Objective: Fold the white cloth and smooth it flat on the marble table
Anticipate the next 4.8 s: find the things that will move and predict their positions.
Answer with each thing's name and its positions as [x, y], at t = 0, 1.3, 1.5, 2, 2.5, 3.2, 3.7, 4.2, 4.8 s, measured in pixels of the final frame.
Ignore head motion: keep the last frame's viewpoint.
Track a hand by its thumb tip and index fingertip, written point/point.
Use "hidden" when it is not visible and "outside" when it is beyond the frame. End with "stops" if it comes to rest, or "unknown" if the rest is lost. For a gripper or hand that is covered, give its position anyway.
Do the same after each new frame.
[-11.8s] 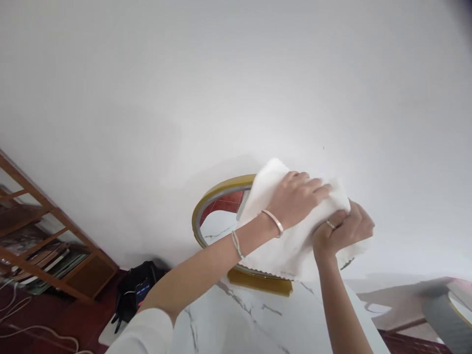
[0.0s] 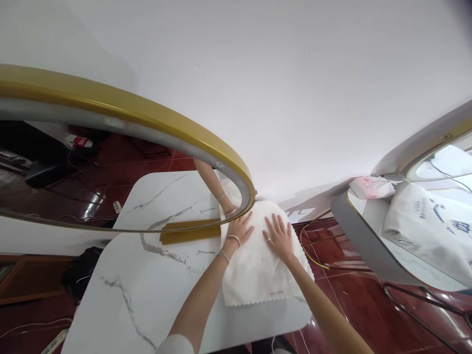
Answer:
white cloth: [260, 258] [269, 283] [266, 286] [245, 278] [194, 289] [153, 292] [136, 284] [129, 313] [118, 315]
left hand: [253, 227]/[252, 213] [271, 307]/[267, 281] [247, 260]/[242, 242] [221, 251]/[212, 235] [174, 262]/[165, 247] [148, 261]/[146, 246] [126, 255]/[122, 242] [131, 284]/[133, 265] [105, 320]/[101, 300]
right hand: [265, 231]/[266, 218] [279, 298]/[284, 274] [272, 271]/[278, 252] [226, 323]/[216, 297] outside/[149, 324] [166, 266]/[167, 249] [143, 251]/[149, 234] [144, 283]/[144, 264] [122, 287]/[118, 279]

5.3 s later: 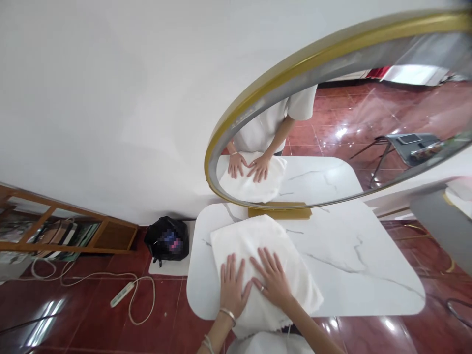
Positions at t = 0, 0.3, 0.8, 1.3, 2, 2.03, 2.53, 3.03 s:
white cloth: [258, 270] [311, 272] [314, 277] [323, 286] [381, 311] [385, 303] outside [378, 153]
left hand: [248, 280]/[245, 260] [288, 259]/[285, 241] [280, 234]/[280, 230] [288, 237]/[292, 237] [313, 255]/[307, 258] [312, 254]/[305, 256] [380, 114]/[340, 119] [467, 105]/[450, 77]
right hand: [255, 278]/[252, 258] [307, 274]/[312, 255] [320, 274]/[317, 252] [308, 243]/[297, 231] [452, 283]/[453, 291] [465, 286]/[462, 293] outside [443, 144]/[452, 119]

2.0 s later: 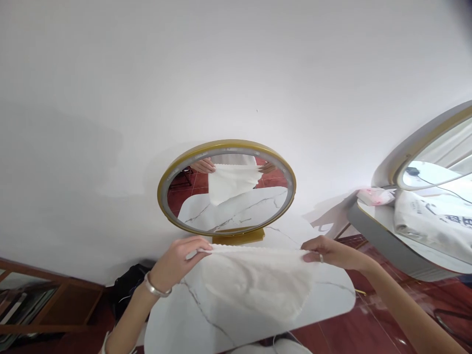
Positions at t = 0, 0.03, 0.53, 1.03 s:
white cloth: [257, 283] [257, 276] [254, 223] [259, 186]
left hand: [209, 250]/[211, 255] [207, 248]/[209, 253] [196, 180]/[192, 181] [274, 163]/[268, 151]
right hand: [302, 259]/[315, 267] [305, 257]/[317, 266] [318, 182]/[319, 184] [285, 178]/[291, 165]

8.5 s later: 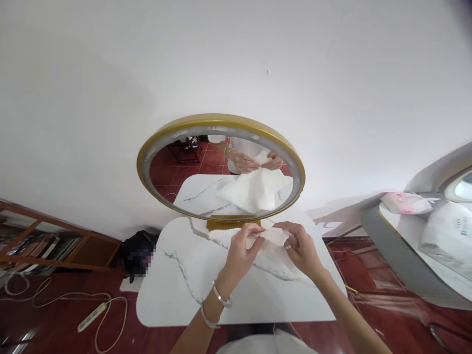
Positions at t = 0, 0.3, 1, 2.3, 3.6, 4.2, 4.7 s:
white cloth: [269, 244] [271, 267] [263, 274] [302, 269] [295, 274] [286, 266] [288, 247]
left hand: [263, 238]/[262, 233] [259, 260]/[261, 256] [278, 294]/[277, 290] [260, 277]/[258, 275] [263, 254]/[260, 241] [273, 231]/[261, 220] [276, 214]/[270, 210]
right hand: [288, 240]/[281, 231] [283, 266]/[271, 260] [282, 288]/[281, 291] [374, 237]/[370, 221] [321, 252]/[323, 237] [277, 237]/[277, 226] [282, 217]/[284, 208]

